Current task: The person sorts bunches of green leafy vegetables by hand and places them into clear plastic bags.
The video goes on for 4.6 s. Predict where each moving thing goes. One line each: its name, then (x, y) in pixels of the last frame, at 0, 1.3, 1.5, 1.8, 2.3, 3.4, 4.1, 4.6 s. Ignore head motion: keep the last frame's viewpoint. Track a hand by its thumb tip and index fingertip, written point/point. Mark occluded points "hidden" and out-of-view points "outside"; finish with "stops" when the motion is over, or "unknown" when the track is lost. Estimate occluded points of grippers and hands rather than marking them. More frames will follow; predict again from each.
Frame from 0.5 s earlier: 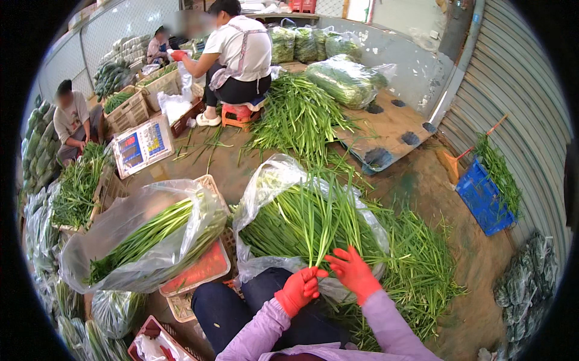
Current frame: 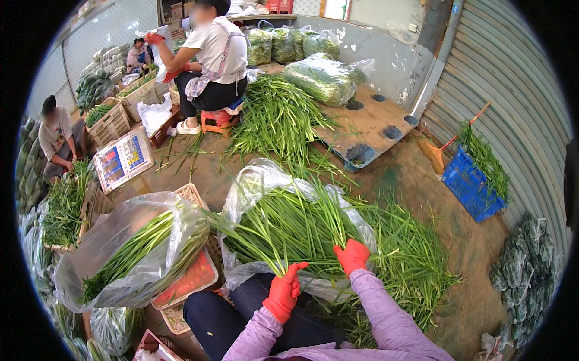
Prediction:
small bunch of green chives: (261, 242) (287, 237) (278, 235) (257, 241) (275, 244) (257, 231) (304, 163) (129, 249)
left hand: (294, 267)/(305, 266) (310, 266)/(310, 276) (304, 259)/(307, 267) (286, 251)/(296, 254) (305, 273)/(310, 274) (277, 255)/(288, 261) (278, 320)/(279, 308) (75, 280)/(69, 262)
right hand: (339, 248)/(349, 249) (320, 274)/(315, 262) (318, 278)/(315, 266) (392, 229)/(402, 220) (306, 270)/(308, 276) (387, 256)/(380, 256) (294, 159)/(278, 150) (172, 233)/(177, 227)

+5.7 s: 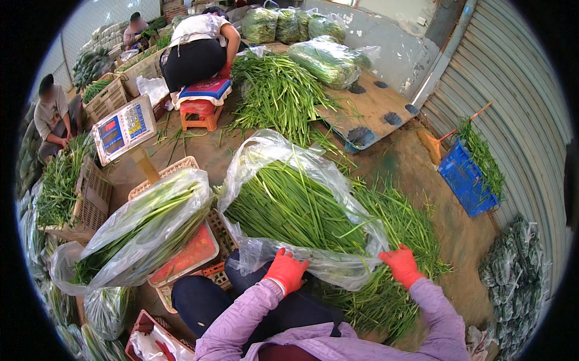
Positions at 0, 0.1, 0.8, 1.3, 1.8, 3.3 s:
large open plastic bag full of chives: (294, 209) (295, 211) (296, 205) (296, 204) (284, 200) (284, 200)
left hand: (301, 284)/(306, 264) (301, 282)/(304, 264) (233, 204)/(228, 208) (230, 194)/(227, 199) (257, 218)/(246, 201) (268, 233)/(268, 233)
right hand: (386, 265)/(382, 255) (388, 255)/(384, 248) (296, 210)/(315, 181) (307, 246)/(313, 218) (281, 218)/(290, 182) (380, 130)/(383, 93)

